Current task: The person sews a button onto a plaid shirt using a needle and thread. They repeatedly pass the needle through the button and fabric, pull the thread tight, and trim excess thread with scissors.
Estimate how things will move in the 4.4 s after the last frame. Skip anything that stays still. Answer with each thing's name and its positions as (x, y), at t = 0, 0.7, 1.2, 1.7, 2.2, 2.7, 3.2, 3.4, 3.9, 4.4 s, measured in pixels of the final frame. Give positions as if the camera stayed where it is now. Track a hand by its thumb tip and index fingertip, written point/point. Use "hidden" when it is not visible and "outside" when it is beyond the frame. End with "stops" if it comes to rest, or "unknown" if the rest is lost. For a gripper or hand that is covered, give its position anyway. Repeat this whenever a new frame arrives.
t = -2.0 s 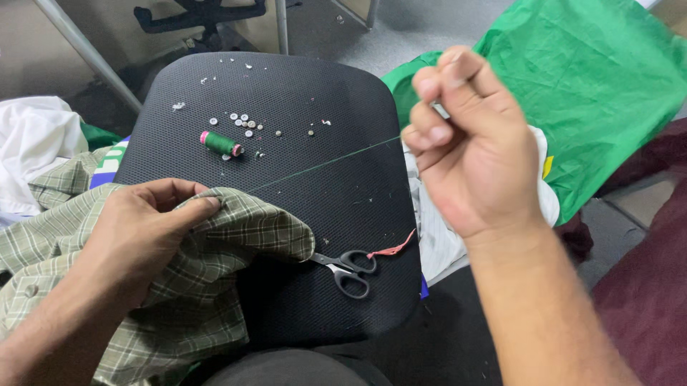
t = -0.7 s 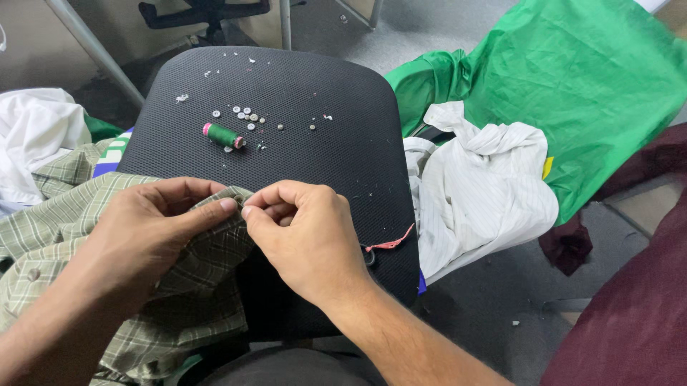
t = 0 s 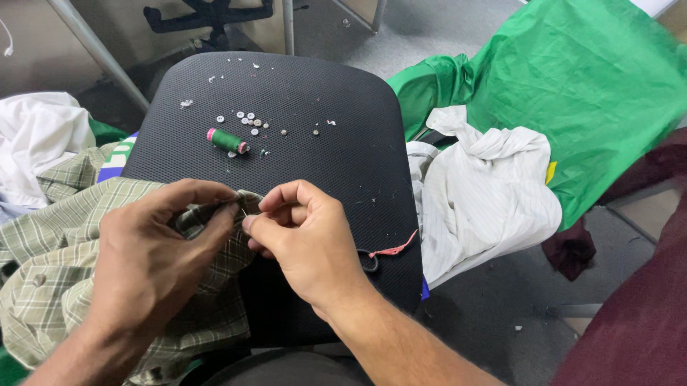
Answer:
green plaid shirt: (193, 295) (188, 291) (192, 293) (191, 297) (190, 294) (190, 294) (185, 292) (186, 289) stops
sewing needle with green thread: (244, 212) (241, 196) (242, 184) (270, 166) (420, 129) (419, 124) (254, 203) (250, 206) (245, 209) (245, 212)
left hand: (231, 213)/(230, 197) (230, 224)/(234, 208) (228, 212)/(231, 192) (242, 226)/(244, 209) (234, 237)/(240, 219) (242, 242)/(254, 227) (223, 227)/(232, 209) (223, 225)/(228, 211) stops
right hand: (246, 217)/(255, 207) (275, 204)/(264, 171) (259, 178)/(248, 189) (282, 148)/(276, 156) (424, 121)/(423, 127) (417, 124)/(415, 119) (276, 198)/(263, 199) (274, 203)/(260, 204) (267, 207)/(253, 211) (264, 214)/(252, 215)

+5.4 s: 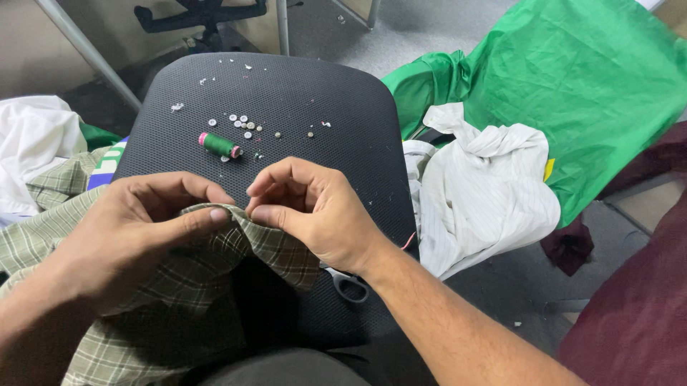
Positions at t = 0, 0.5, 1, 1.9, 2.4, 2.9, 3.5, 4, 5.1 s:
green plaid shirt: (178, 284) (180, 284) (182, 287) (179, 278) (182, 276) (181, 278) (188, 288) (192, 291) (188, 301)
sewing needle with green thread: (244, 211) (244, 205) (241, 201) (419, 132) (322, 142) (237, 196) (234, 202) (233, 201) (256, 183)
left hand: (218, 218)/(224, 209) (226, 214)/(234, 209) (229, 208)/(228, 208) (212, 197)/(212, 200) (209, 193)/(221, 197) (211, 196)/(222, 197) (222, 202)/(216, 196) (225, 205)/(220, 191) (231, 238)/(237, 217)
right hand: (255, 213)/(254, 196) (258, 203)/(266, 181) (244, 202)/(248, 201) (436, 124)/(427, 128) (332, 151)/(328, 145) (247, 195)/(245, 195) (239, 201)/(243, 195) (240, 200)/(252, 183) (265, 163)/(259, 172)

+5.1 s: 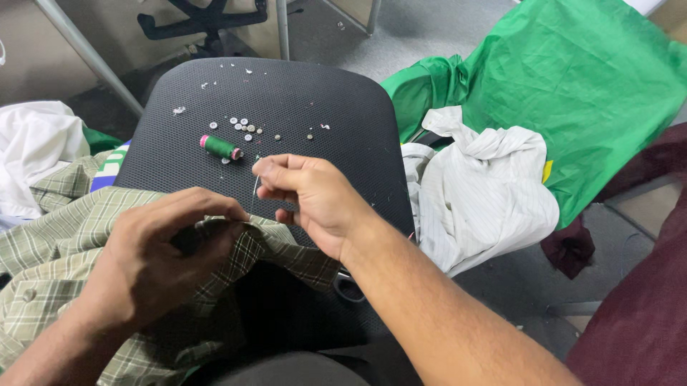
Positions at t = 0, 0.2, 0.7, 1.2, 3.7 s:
green plaid shirt: (188, 300) (189, 299) (188, 301) (181, 289) (180, 276)
sewing needle with green thread: (255, 183) (312, 133) (412, 131) (287, 167) hidden
left hand: (231, 238)/(236, 217) (230, 240)/(234, 219) (244, 243)/(249, 228) (224, 223)/(226, 213) (77, 143)/(114, 187)
right hand: (265, 163)/(258, 172) (328, 131)/(317, 139) (421, 125)/(419, 130) (305, 164)/(296, 163) unknown

